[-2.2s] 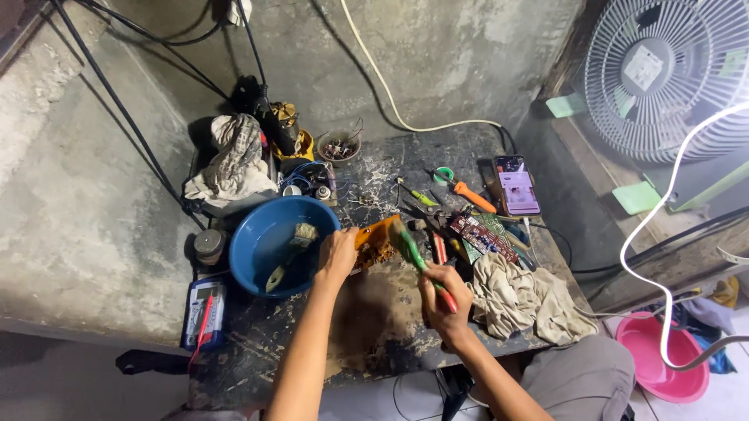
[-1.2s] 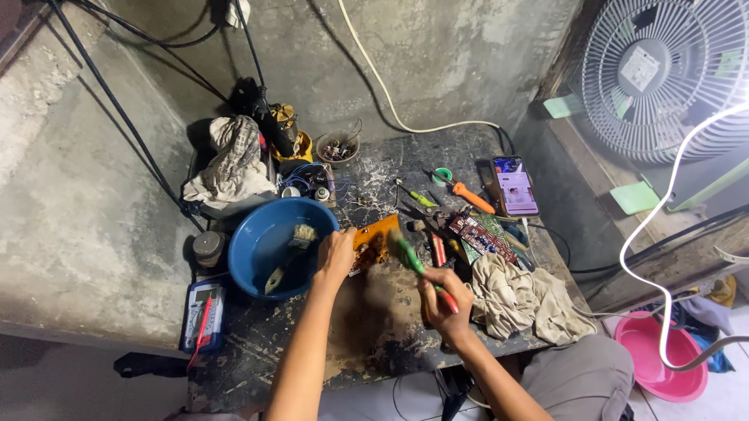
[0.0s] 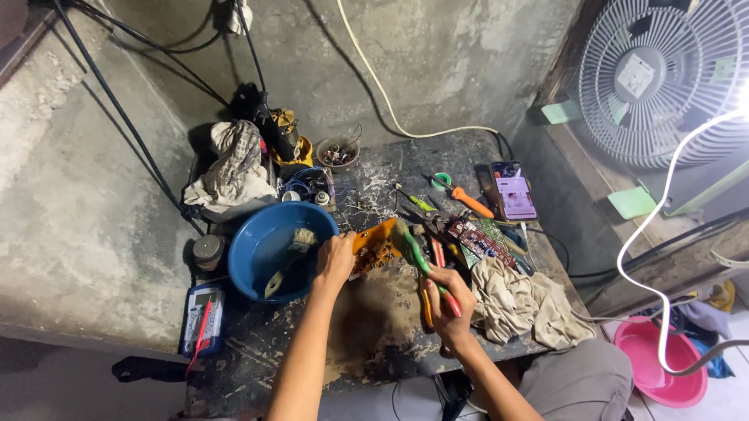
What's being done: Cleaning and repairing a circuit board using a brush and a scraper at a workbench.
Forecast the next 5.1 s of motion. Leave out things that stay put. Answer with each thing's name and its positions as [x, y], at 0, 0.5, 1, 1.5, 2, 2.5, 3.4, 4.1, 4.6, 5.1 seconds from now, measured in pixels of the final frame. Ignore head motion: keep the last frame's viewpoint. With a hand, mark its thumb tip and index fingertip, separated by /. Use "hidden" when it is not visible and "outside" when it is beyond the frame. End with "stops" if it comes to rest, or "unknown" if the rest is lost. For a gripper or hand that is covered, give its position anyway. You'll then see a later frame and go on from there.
green brush with red handle tip: [424, 267] [416, 280] [408, 294] [394, 295] [386, 286] [386, 284] [382, 307] [378, 308] [442, 267] [417, 292]
right hand: [430, 279]/[428, 275] [421, 288]/[418, 287] [413, 307]/[410, 303] [401, 314]/[398, 310] [391, 299]/[390, 300] [390, 300]/[390, 296] [389, 325]/[387, 321] [386, 331]/[382, 323] [447, 278]/[444, 273] [419, 301]/[417, 297]

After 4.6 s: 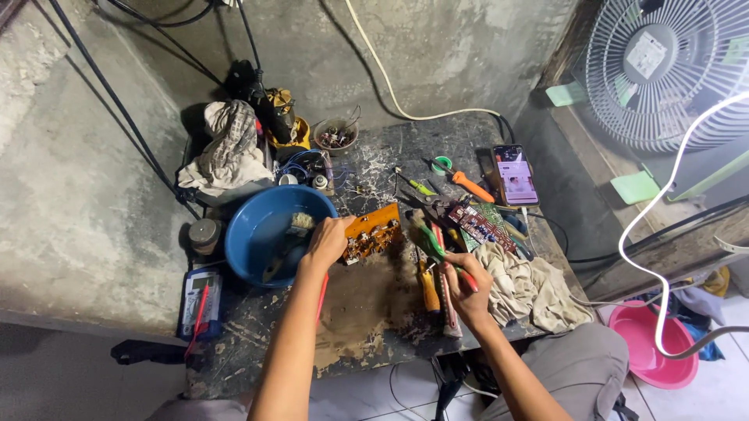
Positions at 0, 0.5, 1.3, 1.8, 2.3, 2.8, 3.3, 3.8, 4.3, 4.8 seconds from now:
green brush with red handle tip: [441, 251] [416, 277] [416, 249] [416, 257] [415, 270] [423, 267] [405, 279] [402, 275] [395, 261] [404, 258]
right hand: [447, 262]/[444, 258] [418, 286]/[416, 282] [419, 262]/[416, 258] [420, 267]/[415, 262] [416, 280]/[414, 275] [427, 274]/[424, 270] [407, 293]/[405, 288] [405, 291]/[405, 286] [397, 277]/[395, 274] [407, 272]/[404, 267]

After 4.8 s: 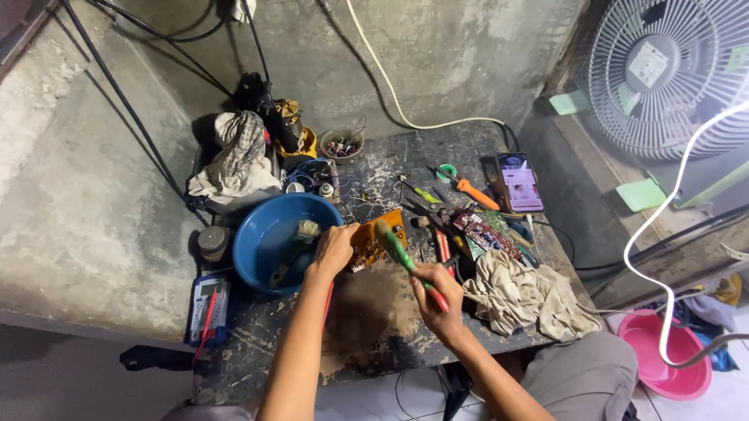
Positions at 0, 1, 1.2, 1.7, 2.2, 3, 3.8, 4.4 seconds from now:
green brush with red handle tip: [410, 264] [411, 289] [419, 277] [408, 288] [402, 282] [407, 290] [393, 280] [410, 265]
right hand: [413, 278]/[410, 273] [416, 304]/[414, 298] [423, 285]/[419, 281] [414, 304]/[412, 298] [407, 300]/[405, 292] [412, 308]/[410, 302] [398, 297]/[396, 292] [412, 281]/[411, 274]

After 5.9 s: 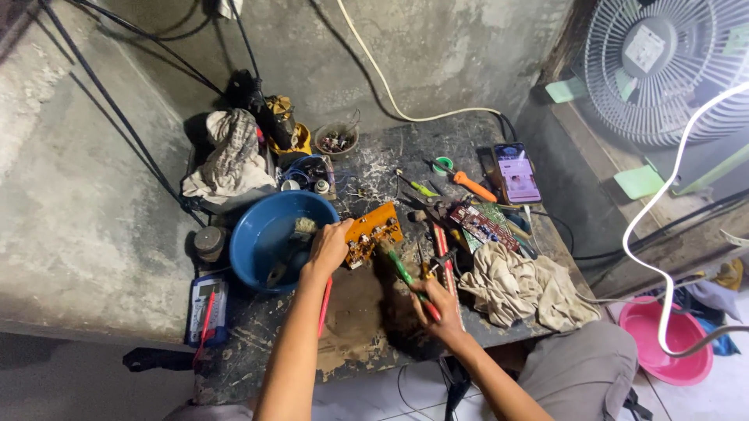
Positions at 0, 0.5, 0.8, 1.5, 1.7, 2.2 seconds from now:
orange circuit board: [372, 234] [372, 233] [372, 235] [372, 234] [372, 235] [380, 249]
green brush with red handle tip: [410, 281] [400, 279] [402, 271] [411, 265] [412, 270] [426, 263]
left hand: [338, 240]/[353, 220] [337, 241]/[351, 220] [338, 242]/[351, 221] [338, 239]/[352, 221] [338, 243]/[353, 224] [353, 251]/[361, 228]
right hand: [412, 295]/[411, 288] [401, 296]/[400, 289] [405, 283]/[404, 277] [415, 276]/[412, 269] [416, 283]/[414, 277] [427, 272]/[430, 268]

